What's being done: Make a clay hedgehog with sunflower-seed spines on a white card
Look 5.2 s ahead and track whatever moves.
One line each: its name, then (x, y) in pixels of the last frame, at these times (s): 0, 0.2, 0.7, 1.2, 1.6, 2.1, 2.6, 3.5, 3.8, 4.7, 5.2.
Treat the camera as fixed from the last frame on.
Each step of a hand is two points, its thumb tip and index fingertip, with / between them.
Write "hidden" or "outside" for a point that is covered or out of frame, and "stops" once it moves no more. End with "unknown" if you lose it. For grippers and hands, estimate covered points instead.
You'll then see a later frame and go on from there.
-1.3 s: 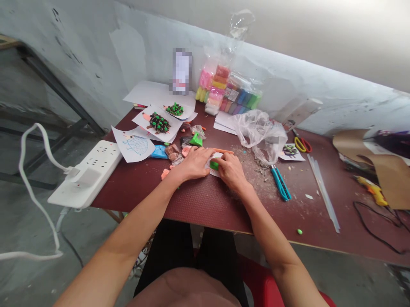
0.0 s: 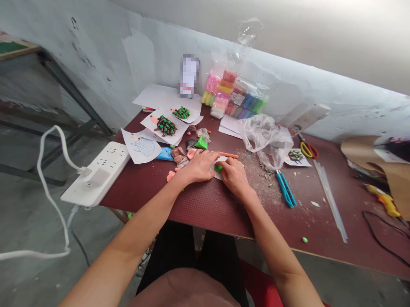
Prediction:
small white card: (219, 175) (219, 174) (220, 175) (220, 176) (220, 176) (220, 176) (220, 176) (219, 175) (236, 166) (236, 166) (219, 175)
left hand: (211, 170)/(219, 160) (210, 170)/(217, 164) (211, 170)/(217, 166) (212, 171)/(216, 169) (212, 171)/(217, 169) (212, 171)/(216, 170) (212, 169)/(217, 169) (211, 168)/(220, 160) (211, 167)/(223, 157) stops

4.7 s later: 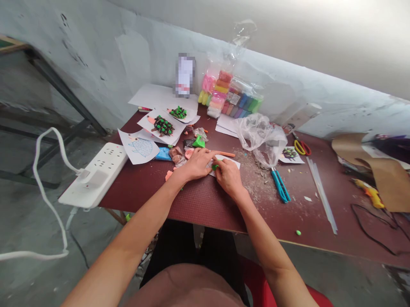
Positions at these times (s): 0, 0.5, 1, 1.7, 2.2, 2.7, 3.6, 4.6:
small white card: (233, 165) (216, 173) (216, 173) (218, 174) (221, 173) (221, 171) (216, 173) (218, 167)
right hand: (217, 167)/(212, 165) (219, 165)/(214, 163) (216, 164)/(215, 163) (218, 164)/(218, 167) (225, 163)/(222, 163) (223, 171)/(223, 173) (215, 166)/(212, 164) (216, 164)/(216, 166)

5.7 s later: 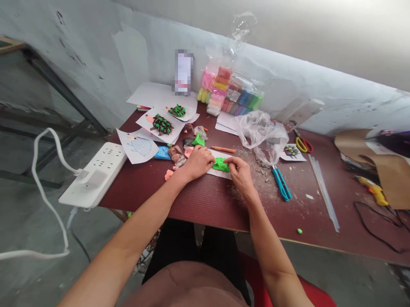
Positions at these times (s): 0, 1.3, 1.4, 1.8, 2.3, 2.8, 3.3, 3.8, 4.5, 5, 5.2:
right hand: (229, 163)/(224, 164) (223, 172)/(215, 165) (224, 172)/(216, 164) (223, 173)/(214, 165) (223, 176)/(215, 169) (220, 175)/(211, 166) (222, 174)/(214, 164) (225, 171)/(217, 162) (224, 170)/(215, 162) (226, 172)/(219, 164) (226, 174)/(218, 164)

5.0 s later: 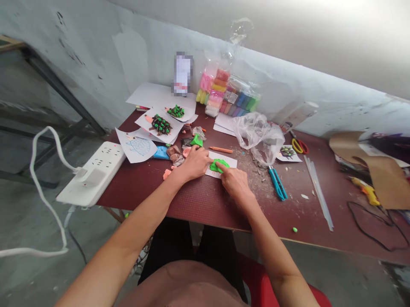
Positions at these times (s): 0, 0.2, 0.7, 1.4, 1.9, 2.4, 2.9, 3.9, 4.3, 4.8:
right hand: (224, 172)/(216, 164) (223, 174)/(215, 164) (226, 172)/(219, 163) (222, 176)/(214, 167) (222, 175)/(215, 166) (226, 169)/(219, 160) (233, 158)/(226, 157) (228, 170)/(220, 165) (226, 174)/(216, 170) (231, 169)/(225, 167)

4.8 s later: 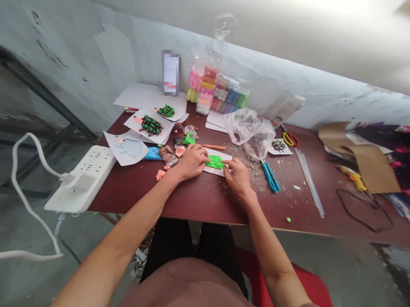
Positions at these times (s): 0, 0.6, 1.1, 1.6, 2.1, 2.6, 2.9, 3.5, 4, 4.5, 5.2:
left hand: (204, 161)/(210, 163) (204, 163)/(210, 167) (206, 165)/(213, 168) (206, 166)/(213, 170) (206, 166)/(212, 170) (206, 165)/(211, 169) (206, 165)/(209, 167) (214, 169)/(216, 168) (213, 169)/(216, 169) (212, 168)/(214, 168) (209, 167)/(214, 166)
right hand: (225, 165)/(219, 164) (212, 163)/(218, 165) (216, 163)/(223, 163) (219, 162)/(227, 163) (222, 164)/(218, 165) (222, 170)/(213, 167) (230, 168)/(222, 165) (226, 171)/(217, 166) (227, 173)/(217, 166) (225, 166)/(217, 160) (221, 159)/(213, 155)

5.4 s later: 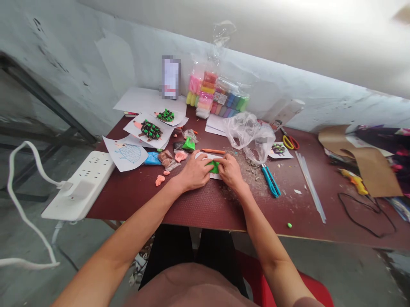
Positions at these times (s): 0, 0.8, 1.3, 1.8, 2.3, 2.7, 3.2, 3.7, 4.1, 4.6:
right hand: (219, 163)/(211, 159) (218, 165)/(211, 159) (223, 157)/(220, 158) (223, 156)/(216, 156) (221, 162)/(213, 160) (220, 162)/(212, 162) (220, 160)/(213, 158) stops

